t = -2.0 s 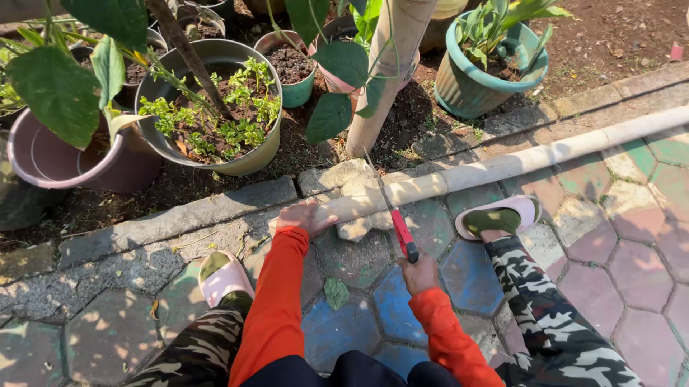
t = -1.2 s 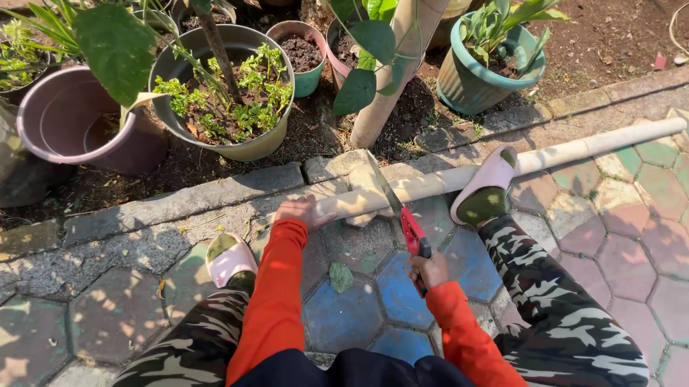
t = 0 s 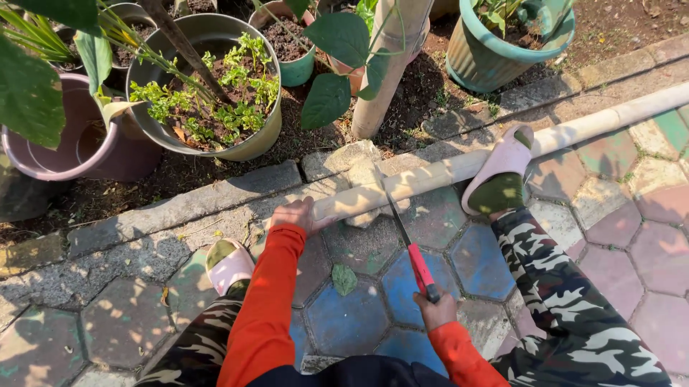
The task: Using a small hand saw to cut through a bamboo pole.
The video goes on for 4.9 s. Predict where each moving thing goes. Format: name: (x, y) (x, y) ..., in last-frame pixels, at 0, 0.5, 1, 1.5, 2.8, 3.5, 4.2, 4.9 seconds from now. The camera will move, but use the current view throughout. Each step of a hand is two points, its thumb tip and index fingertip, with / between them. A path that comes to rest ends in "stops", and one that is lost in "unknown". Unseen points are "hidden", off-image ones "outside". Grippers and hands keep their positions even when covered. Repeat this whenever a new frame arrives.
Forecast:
small hand saw with red handle: (413, 249) (409, 235) (389, 183) (390, 190) (398, 220) (386, 183) (392, 191) (401, 211)
right hand: (415, 293)/(422, 287) (413, 279)/(420, 277) (396, 239)/(403, 242) (392, 234)/(398, 234) (397, 259)/(403, 257) (395, 232)/(401, 232) (395, 233)/(402, 234) (403, 253)/(408, 249)

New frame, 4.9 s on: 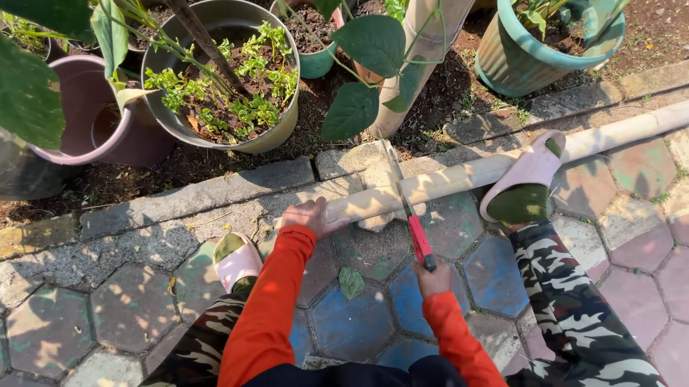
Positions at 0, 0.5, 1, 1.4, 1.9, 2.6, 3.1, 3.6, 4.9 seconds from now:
small hand saw with red handle: (413, 219) (402, 186) (397, 170) (401, 180) (405, 194) (406, 186) (406, 183) (422, 217) (421, 226)
right hand: (413, 263)/(419, 260) (401, 230)/(408, 230) (396, 217)/(404, 219) (402, 231)/(409, 233) (407, 240)/(415, 245) (409, 231)/(416, 234) (409, 229)/(417, 232) (421, 257)/(429, 261) (417, 263)/(424, 262)

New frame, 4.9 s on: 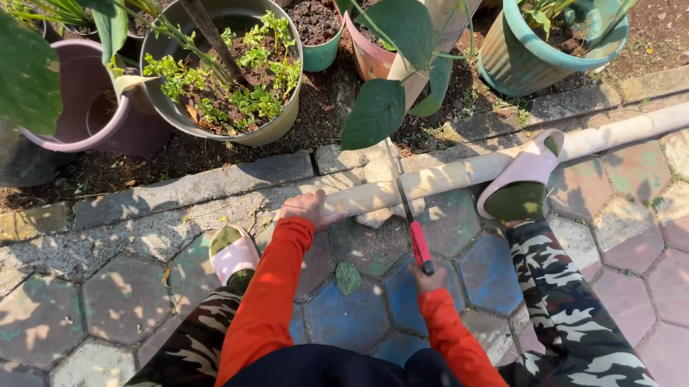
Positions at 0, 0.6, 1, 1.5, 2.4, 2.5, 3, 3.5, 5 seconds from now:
small hand saw with red handle: (416, 227) (409, 198) (417, 232) (411, 204) (412, 209) (407, 194) (419, 219) (422, 227) hidden
long pale bamboo pole: (491, 166) (490, 172) (488, 160) (493, 169) (489, 160) (490, 159) (490, 164) (504, 164) (449, 174)
left hand: (346, 217)/(314, 198) (347, 219)/(317, 205) (344, 212)/(315, 199) (340, 216)/(314, 208) (346, 209)/(313, 195) (345, 206)/(313, 197) (343, 211)/(312, 196) (345, 220)/(313, 192) (300, 251)/(298, 244)
right hand: (411, 264)/(417, 263) (406, 241)/(416, 245) (412, 270)/(420, 273) (414, 249)/(419, 252) (413, 253)/(418, 257) (407, 239)/(414, 245) (422, 260)/(429, 263) (429, 275)/(436, 276) unknown

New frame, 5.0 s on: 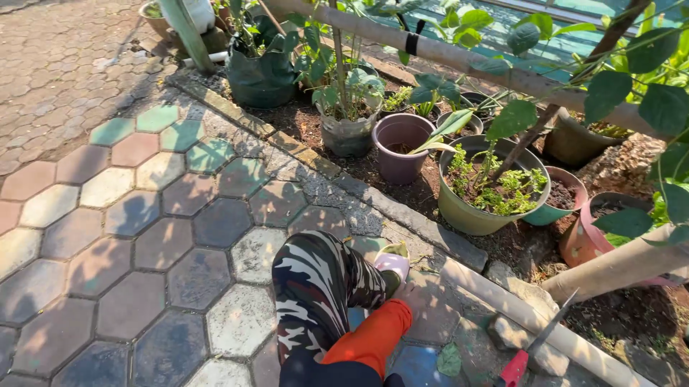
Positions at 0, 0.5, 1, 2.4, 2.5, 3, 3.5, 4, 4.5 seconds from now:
small hand saw with red handle: hidden hidden (547, 327) (550, 371) (548, 371) (542, 373) (544, 369) (522, 351) (513, 371)
long pale bamboo pole: (608, 369) (608, 369) (608, 369) outside outside outside outside outside outside
left hand: (418, 308)/(419, 303) (410, 236)/(412, 230) (439, 225)/(440, 220) (427, 291)/(450, 274) (431, 294)/(453, 271) (461, 294)/(451, 273) (465, 295)/(455, 270) (459, 298)/(449, 272) (474, 277)/(451, 276)

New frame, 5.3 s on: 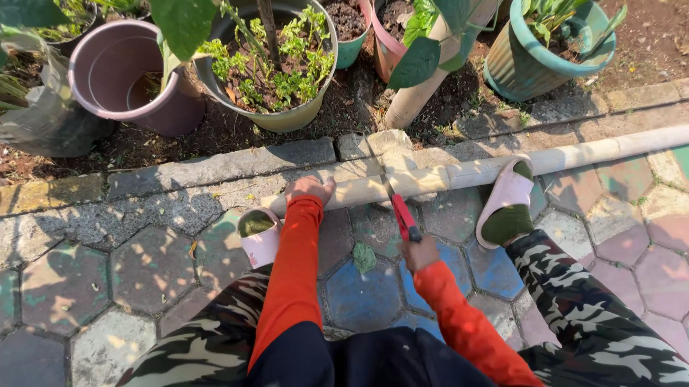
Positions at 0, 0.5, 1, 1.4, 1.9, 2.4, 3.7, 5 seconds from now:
small hand saw with red handle: (396, 200) (402, 213) (399, 210) (397, 214) (390, 196) (381, 181) (382, 174) (396, 209)
long pale bamboo pole: (484, 171) (482, 169) (478, 172) (475, 173) (470, 164) (473, 171) (473, 173) (475, 166)
left hand: (330, 174)/(316, 191) (331, 177)/(315, 187) (328, 181)/(312, 205) (327, 180)/(314, 203) (321, 176)/(306, 193) (322, 173)/(307, 187) (323, 176)/(310, 194) (330, 178)/(315, 191)
right hand: (395, 242)/(401, 246) (404, 259)/(413, 262) (400, 255)/(407, 257) (398, 261)/(404, 264) (394, 239)/(396, 242) (382, 221)/(391, 223) (384, 213)/(392, 214) (398, 258)/(405, 261)

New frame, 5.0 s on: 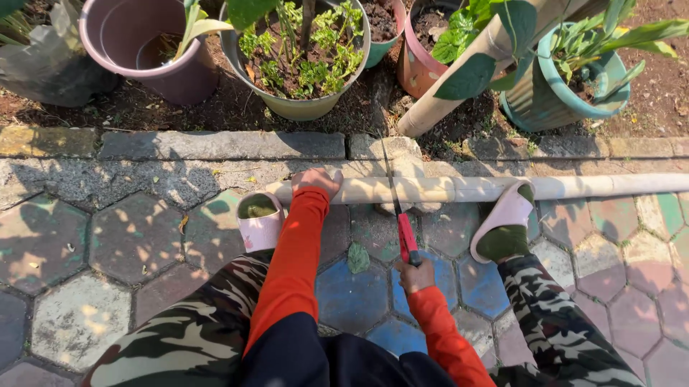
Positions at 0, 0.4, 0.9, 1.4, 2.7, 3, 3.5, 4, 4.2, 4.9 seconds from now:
small hand saw with red handle: (403, 219) (408, 227) (397, 192) (396, 210) (397, 229) (400, 227) (405, 226) (406, 234) (400, 228) (393, 201)
left hand: (341, 177)/(322, 187) (336, 169)/(316, 186) (336, 171)/(318, 183) (338, 174)/(320, 187) (325, 187)/(329, 174) (326, 199)/(332, 172) (330, 199)/(328, 181) (365, 184)/(336, 187) (362, 185)/(334, 183) (357, 187)/(330, 188)
right hand: (397, 269)/(403, 274) (404, 276)/(411, 281) (393, 236)/(400, 239) (388, 254)/(394, 257) (390, 272)/(397, 276) (393, 271)/(398, 273) (397, 269)/(402, 274) (402, 276)/(409, 287) (397, 272)/(402, 281) (386, 243)/(393, 247)

